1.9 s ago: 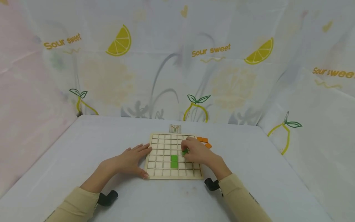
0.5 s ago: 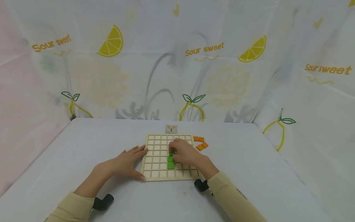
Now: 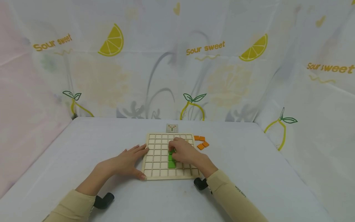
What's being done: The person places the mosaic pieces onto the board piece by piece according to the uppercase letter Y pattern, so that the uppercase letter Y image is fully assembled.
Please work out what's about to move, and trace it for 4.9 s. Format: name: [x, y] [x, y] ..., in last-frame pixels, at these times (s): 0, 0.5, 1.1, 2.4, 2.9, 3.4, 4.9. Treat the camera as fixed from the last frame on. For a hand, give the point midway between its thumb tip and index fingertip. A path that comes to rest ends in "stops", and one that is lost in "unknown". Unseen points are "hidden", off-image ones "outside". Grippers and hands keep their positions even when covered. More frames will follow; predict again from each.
right hand: [169, 153] [169, 153] [169, 153] [174, 155] [181, 153] [187, 152] [199, 149]

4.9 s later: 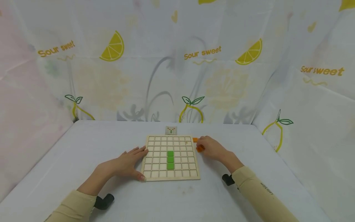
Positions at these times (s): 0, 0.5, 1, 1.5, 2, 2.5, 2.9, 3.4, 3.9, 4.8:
orange square tile: [200, 149] [200, 149] [200, 149] [200, 149] [199, 148] [195, 147] [193, 147] [187, 146] [182, 145] [172, 144]
right hand: [198, 151] [198, 151] [198, 152] [197, 152] [196, 151] [193, 149] [191, 149] [185, 149] [180, 148] [169, 147]

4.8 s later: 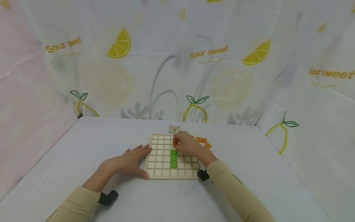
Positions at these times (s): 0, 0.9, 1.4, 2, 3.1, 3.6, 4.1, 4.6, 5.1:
orange square tile: [176, 143] [169, 141] [165, 141] [162, 141] stops
right hand: [172, 146] [167, 144] [162, 143] [159, 143] [158, 142] [158, 143] [161, 144] [164, 144] [169, 143]

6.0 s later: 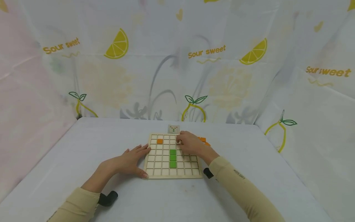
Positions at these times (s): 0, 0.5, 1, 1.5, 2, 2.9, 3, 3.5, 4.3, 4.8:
right hand: [175, 144] [181, 145] [188, 145] [194, 145] [199, 145] [204, 146] stops

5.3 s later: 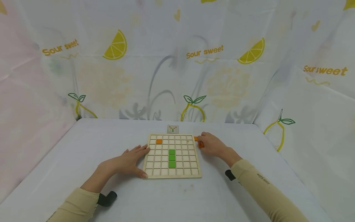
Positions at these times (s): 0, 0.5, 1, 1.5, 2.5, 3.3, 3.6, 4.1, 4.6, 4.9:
orange square tile: [201, 144] [198, 144] [192, 144] [189, 144] [179, 144] [170, 145] [169, 145] [167, 145] stops
right hand: [197, 146] [195, 146] [191, 147] [187, 146] [176, 147] [167, 148] [167, 148] [165, 148] stops

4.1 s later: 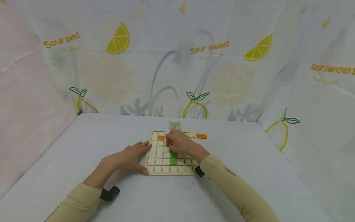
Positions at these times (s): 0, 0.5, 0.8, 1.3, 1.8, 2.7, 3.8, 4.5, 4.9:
right hand: [167, 145] [165, 145] [164, 146] [165, 145] [166, 145] [177, 143] [189, 142] [195, 139] [196, 138]

